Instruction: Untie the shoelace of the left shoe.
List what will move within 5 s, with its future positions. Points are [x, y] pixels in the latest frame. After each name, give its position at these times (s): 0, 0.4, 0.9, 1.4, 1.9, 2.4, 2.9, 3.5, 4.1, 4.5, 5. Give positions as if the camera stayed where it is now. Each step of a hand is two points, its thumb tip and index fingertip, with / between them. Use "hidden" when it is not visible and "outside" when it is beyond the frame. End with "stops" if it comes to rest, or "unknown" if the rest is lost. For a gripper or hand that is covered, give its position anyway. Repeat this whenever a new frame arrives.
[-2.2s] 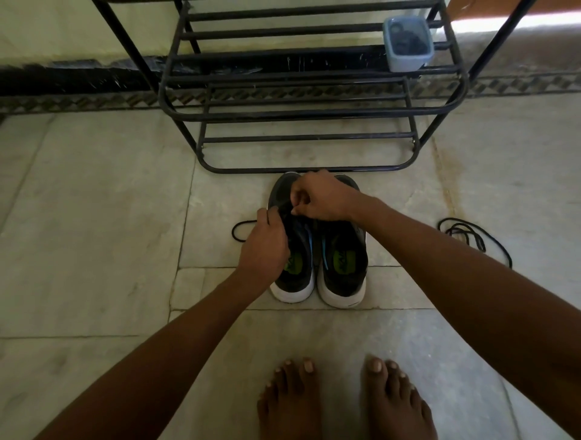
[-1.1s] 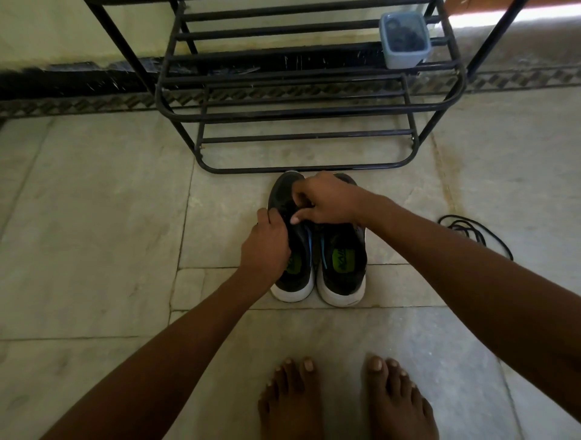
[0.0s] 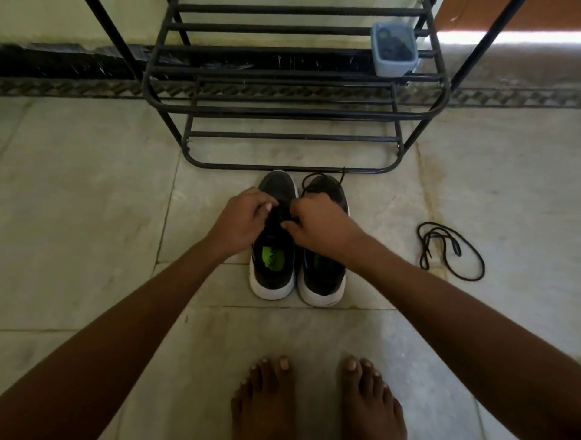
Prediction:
old black shoelace: [281, 205] [275, 206] [263, 195] [259, 185] [257, 197] [247, 216] [272, 208] [272, 204] [266, 199] [269, 203] [275, 204]
left hand: [267, 203]/[274, 202] [265, 201]/[269, 202] [258, 179]/[260, 187] [251, 169]/[253, 173] [260, 189]/[253, 188] [237, 216]/[228, 222] [270, 232]/[256, 200] [270, 237]/[244, 204] [262, 230]/[252, 198] [267, 233]/[253, 198] [268, 234]/[252, 196]
right hand: [284, 224]/[294, 220] [282, 243]/[281, 232] [281, 240]/[278, 230] [281, 240]/[280, 231] [280, 241]/[280, 231] [268, 239]/[280, 226] [280, 205]/[275, 201] [278, 191]/[275, 197] [270, 198]/[271, 203] [272, 200]/[273, 202] [276, 208]/[286, 203]

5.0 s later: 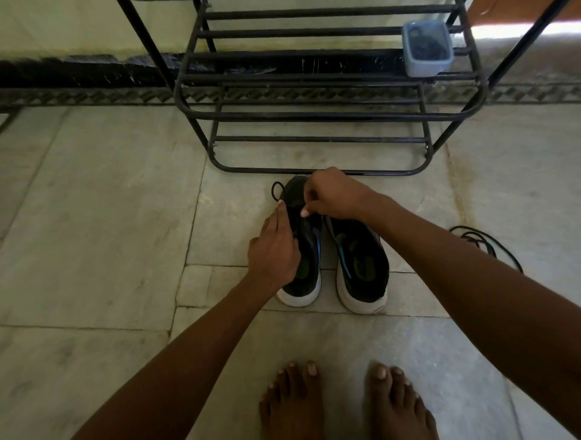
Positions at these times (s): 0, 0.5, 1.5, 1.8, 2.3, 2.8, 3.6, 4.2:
old black shoelace: [302, 208] [320, 197] [325, 204] [307, 209] [320, 204] [318, 205] [317, 206] [302, 208]
left hand: [294, 238]/[279, 200] [294, 238]/[280, 202] [302, 238]/[285, 204] [297, 210]/[303, 207] [297, 190]/[300, 199] [287, 193]/[291, 196] [302, 198]/[295, 199] [294, 207]/[288, 199]
right hand: [303, 213]/[313, 207] [318, 163]/[318, 174] [322, 192]/[322, 187] [319, 222]/[313, 212] [310, 241]/[306, 239] [312, 247]/[312, 235] stops

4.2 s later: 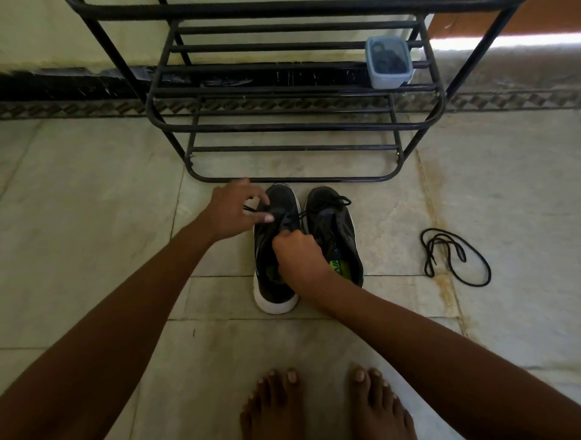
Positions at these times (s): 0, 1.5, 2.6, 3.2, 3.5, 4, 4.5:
old black shoelace: [278, 216] [277, 215] [258, 204] [245, 183] [258, 204] [260, 211] [258, 197]
left hand: [270, 215]/[264, 208] [268, 206]/[260, 212] [268, 211]/[254, 199] [239, 164]/[242, 161] [262, 173]/[269, 199] [268, 209]/[255, 221] [254, 192]/[254, 188]

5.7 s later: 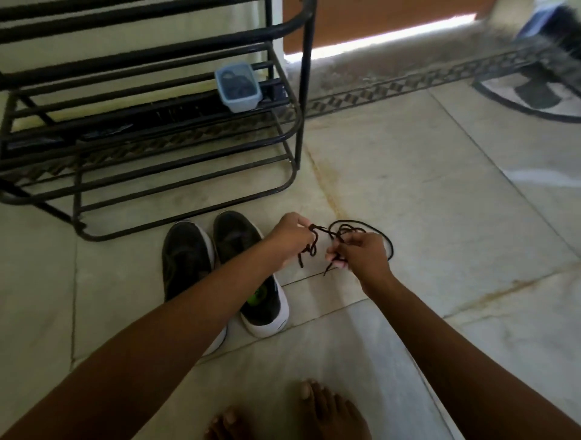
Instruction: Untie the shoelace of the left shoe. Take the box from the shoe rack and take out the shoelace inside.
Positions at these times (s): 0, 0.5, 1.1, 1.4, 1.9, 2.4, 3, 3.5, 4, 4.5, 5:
old black shoelace: [316, 239] [347, 246] [355, 243] [353, 244] [348, 246] stops
small white plastic box: [239, 91] [239, 91] [239, 91] [239, 91] [239, 91] [229, 94] [131, 251] [151, 277] [141, 285] [123, 287] [93, 294]
translucent blue lid: [237, 83] [237, 83] [237, 83] [237, 83] [237, 83] [228, 90] [124, 250] [151, 275] [141, 283] [115, 287] [81, 301]
left hand: [311, 239]/[311, 229] [323, 248]/[325, 227] [336, 247]/[334, 242] [295, 221]/[300, 217] [202, 109]/[207, 99] [204, 102]/[208, 89] [88, 245]/[130, 229] [123, 256]/[141, 249] [107, 266]/[131, 258] [88, 268]/[113, 255] [59, 293]/[69, 278]
right hand: [339, 249]/[335, 250] [361, 243]/[367, 235] [355, 253]/[360, 242] [323, 227]/[326, 220] [252, 109]/[256, 109] [244, 105]/[249, 115] [122, 254]/[157, 272] [148, 268]/[162, 252] [131, 267]/[130, 238] [95, 278]/[92, 256] [76, 286]/[76, 264]

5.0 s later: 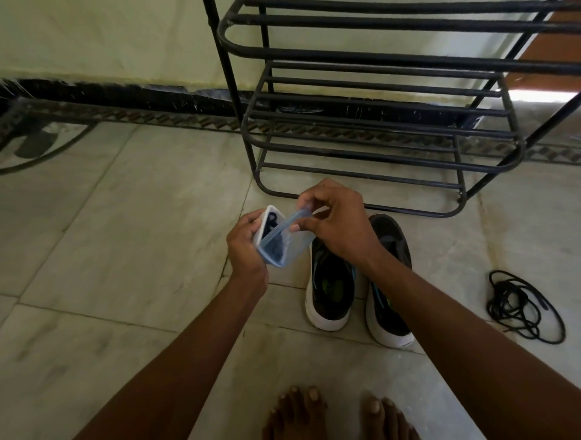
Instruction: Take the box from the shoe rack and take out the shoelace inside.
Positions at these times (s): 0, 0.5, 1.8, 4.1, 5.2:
small white plastic box: [272, 236] [227, 238] [257, 246] [248, 265] [281, 253]
translucent blue lid: [288, 239] hidden [262, 288] [249, 255] [281, 248]
new black shoelace bundle: [271, 223] [225, 239] [267, 230] stops
left hand: [258, 223]/[268, 216] [207, 236]/[216, 228] [245, 238]/[251, 237] [237, 249]/[248, 245] [257, 227]/[275, 232]
right hand: [291, 225]/[298, 209] [269, 279]/[260, 271] [271, 232]/[269, 226] [263, 277]/[249, 264] [299, 214]/[287, 240]

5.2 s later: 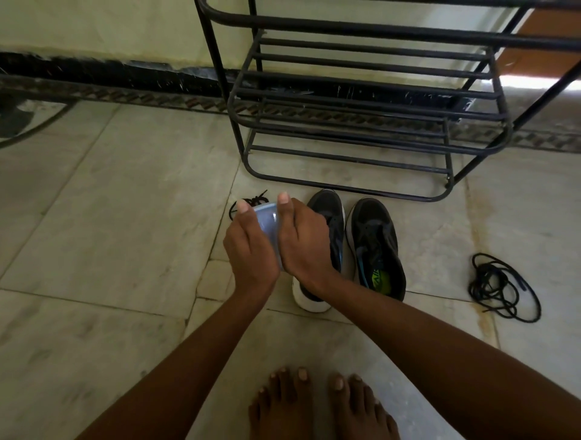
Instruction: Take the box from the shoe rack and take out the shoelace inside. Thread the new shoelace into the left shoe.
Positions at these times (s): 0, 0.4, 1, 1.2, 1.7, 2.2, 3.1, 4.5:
small white plastic box: [267, 232] [317, 218] [464, 110] [471, 93] stops
translucent blue lid: [267, 227] [317, 216] [464, 106] [472, 89] [469, 84] stops
left hand: [242, 206]/[261, 210] [293, 177]/[311, 198] [462, 142]/[448, 99] [463, 124]/[454, 77] [454, 107]/[454, 76] [429, 140]/[426, 120] [251, 251]/[255, 248] [239, 229]/[241, 235]
right hand: [286, 193]/[273, 220] [335, 184]/[325, 208] [485, 108]/[483, 108] [486, 107]/[496, 92] [487, 93]/[490, 85] [470, 151]/[470, 148] [292, 231]/[284, 224] [249, 178]/[254, 168]

